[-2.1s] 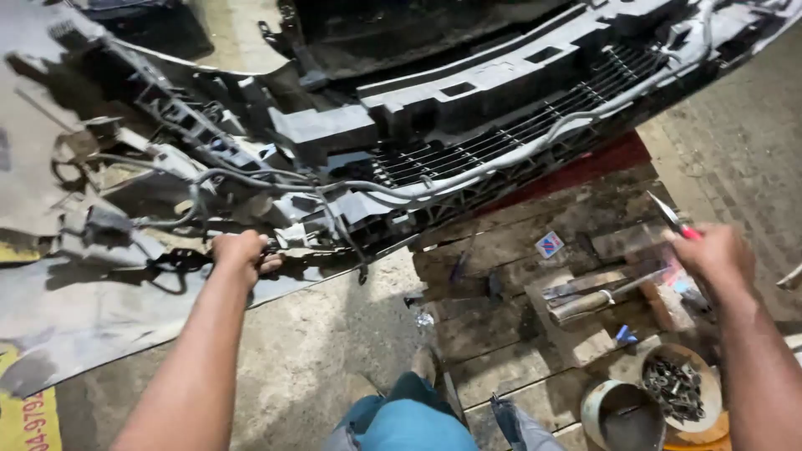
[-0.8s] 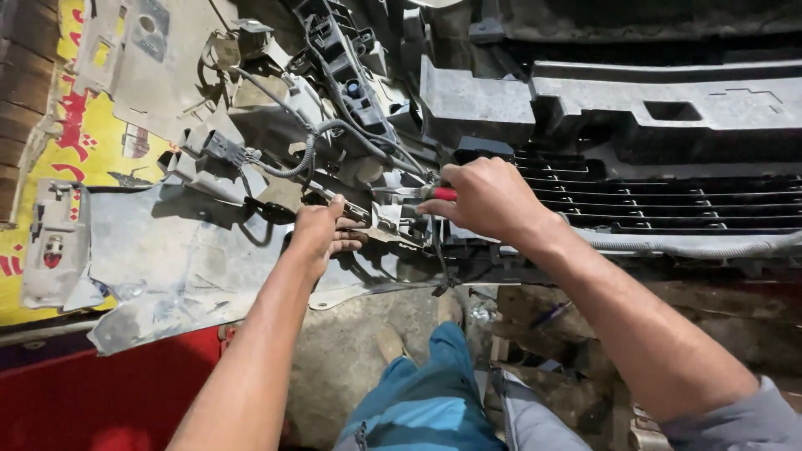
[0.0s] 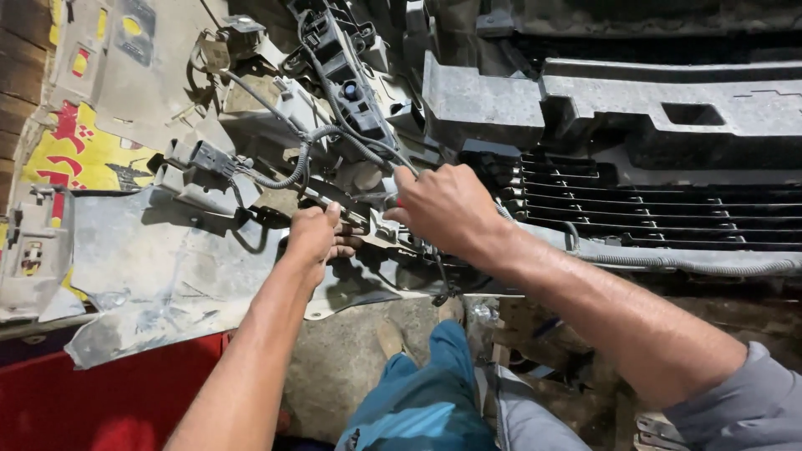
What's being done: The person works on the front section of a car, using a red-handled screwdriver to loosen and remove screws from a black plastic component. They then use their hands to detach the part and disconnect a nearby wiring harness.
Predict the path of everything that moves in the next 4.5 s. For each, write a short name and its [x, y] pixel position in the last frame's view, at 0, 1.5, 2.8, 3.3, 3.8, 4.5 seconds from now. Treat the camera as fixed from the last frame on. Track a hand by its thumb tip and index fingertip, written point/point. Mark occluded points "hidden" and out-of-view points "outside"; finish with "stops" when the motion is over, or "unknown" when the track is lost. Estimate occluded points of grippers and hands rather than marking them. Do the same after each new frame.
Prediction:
red-handled needle-nose pliers: [393, 202] [377, 212] [376, 214] [381, 212] [379, 216] [376, 217]
right hand: [394, 218]/[416, 197] [406, 225]/[407, 223] [404, 224]/[409, 225] [415, 235]/[414, 214] [406, 238]/[408, 215] [407, 241]/[408, 221]

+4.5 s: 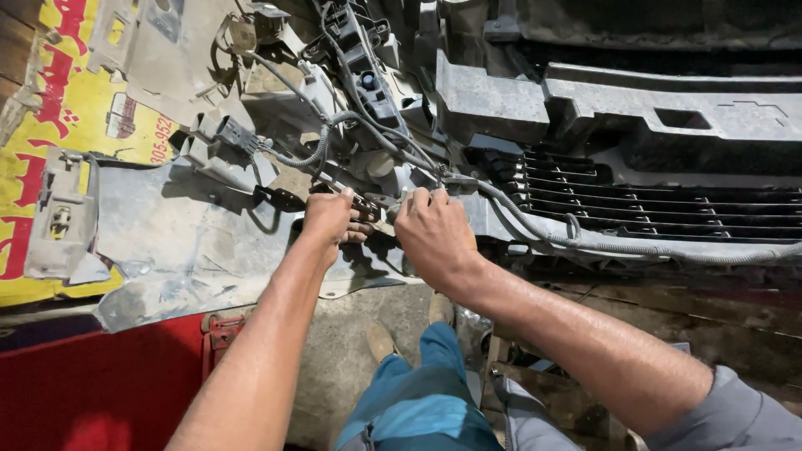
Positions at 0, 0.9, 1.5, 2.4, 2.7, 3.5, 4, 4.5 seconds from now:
red-handled needle-nose pliers: [391, 203] [391, 206] [396, 205] [391, 206] [392, 206] [399, 205] [397, 206] [442, 215]
right hand: [420, 227]/[422, 208] [416, 223]/[418, 214] [422, 220]/[424, 199] [418, 229]/[419, 215] [418, 227]/[421, 215] [421, 228]/[427, 205] [420, 232]/[423, 212] [459, 241]/[463, 220]

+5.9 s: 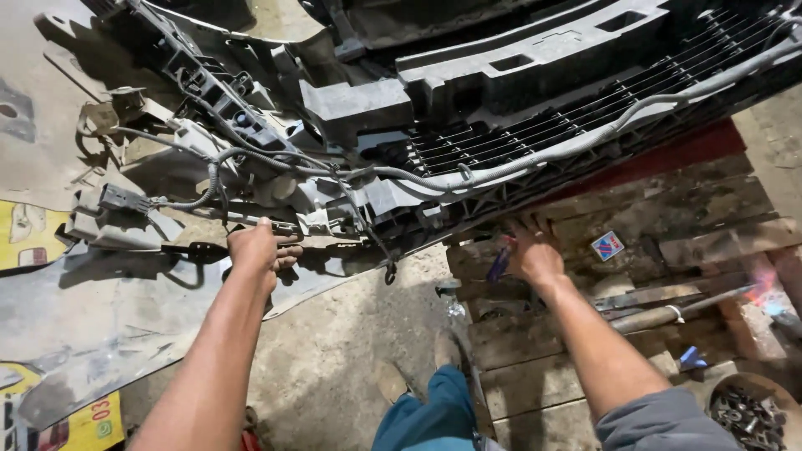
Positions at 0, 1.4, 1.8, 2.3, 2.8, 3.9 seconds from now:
round metal pot of dark powder: hidden outside outside [527, 381] [500, 314] [493, 317]
left hand: [263, 221]/[277, 233] [262, 220]/[259, 231] [261, 216]/[264, 230] [260, 216]/[267, 231] stops
right hand: [503, 237]/[507, 216] [646, 435]/[645, 422] [624, 402]/[624, 400] [562, 364]/[564, 368] [530, 330]/[534, 325] [484, 277]/[507, 274]

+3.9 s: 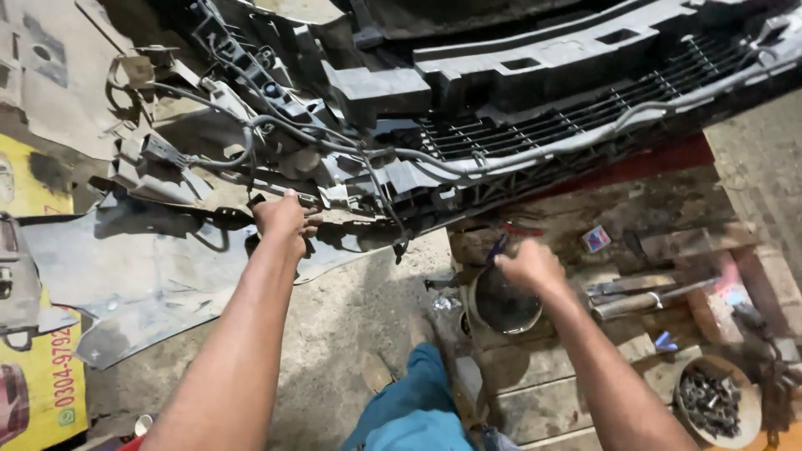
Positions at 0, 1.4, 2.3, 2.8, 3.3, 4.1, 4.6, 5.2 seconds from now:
left hand: [288, 191]/[292, 205] [301, 187]/[309, 196] [302, 185]/[307, 198] [306, 185]/[311, 197] [307, 185]/[312, 197] [301, 193]/[305, 202] [304, 188]/[309, 199] [300, 192]/[302, 201]
right hand: [496, 260]/[514, 260] [334, 190]/[310, 177] [334, 196]/[308, 175] [332, 194]/[313, 179] [331, 197]/[308, 182] [331, 206]/[322, 188] [335, 200]/[325, 190] [336, 206]/[317, 191]

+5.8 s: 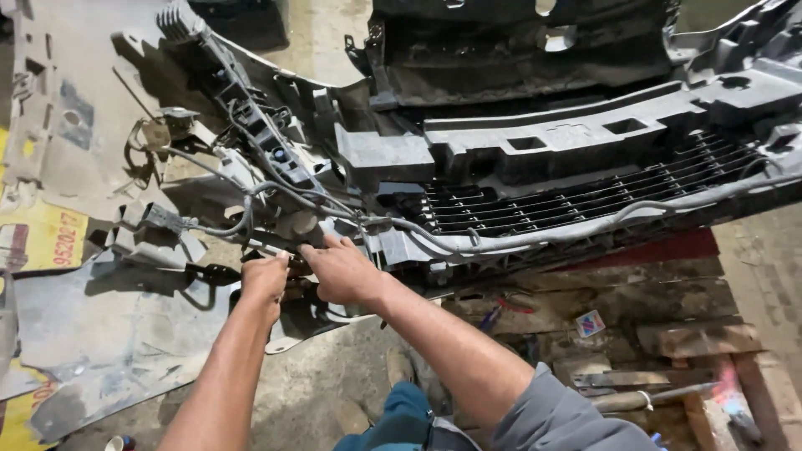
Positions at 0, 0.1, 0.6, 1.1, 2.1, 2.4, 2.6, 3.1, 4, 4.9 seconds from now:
red-handled needle-nose pliers: [510, 304] [510, 304] [510, 304] [510, 304] [511, 301] [517, 299] [524, 308] [497, 330] [515, 362] [542, 350]
right hand: [330, 282]/[307, 251] [330, 272]/[311, 246] [420, 285]/[404, 258] [581, 312]/[575, 307] [498, 312]/[517, 311] [527, 310]/[538, 313] [540, 318]/[544, 307] [510, 350]/[513, 346] [522, 381]/[527, 381] [539, 352]/[548, 361]

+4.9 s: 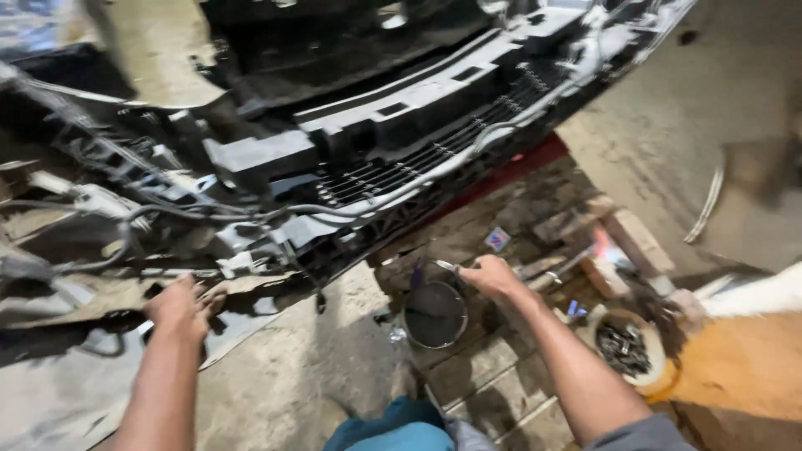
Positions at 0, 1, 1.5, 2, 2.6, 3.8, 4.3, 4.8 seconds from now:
red-handled needle-nose pliers: [461, 271] [628, 275] [617, 262] [603, 242] [280, 193] [234, 198] [235, 207] [234, 207]
left hand: [188, 272]/[190, 279] [155, 285]/[166, 289] [167, 289]/[168, 290] [190, 283]/[188, 282] [196, 269]/[213, 273] [209, 281]/[221, 282] [208, 274]/[217, 280] [208, 272]/[218, 280]
right hand: [458, 271]/[469, 278] [653, 277]/[646, 283] [641, 266]/[630, 279] [591, 255]/[627, 259] [287, 175]/[305, 185] [243, 182]/[247, 189] [249, 186]/[247, 198] [250, 187]/[251, 193]

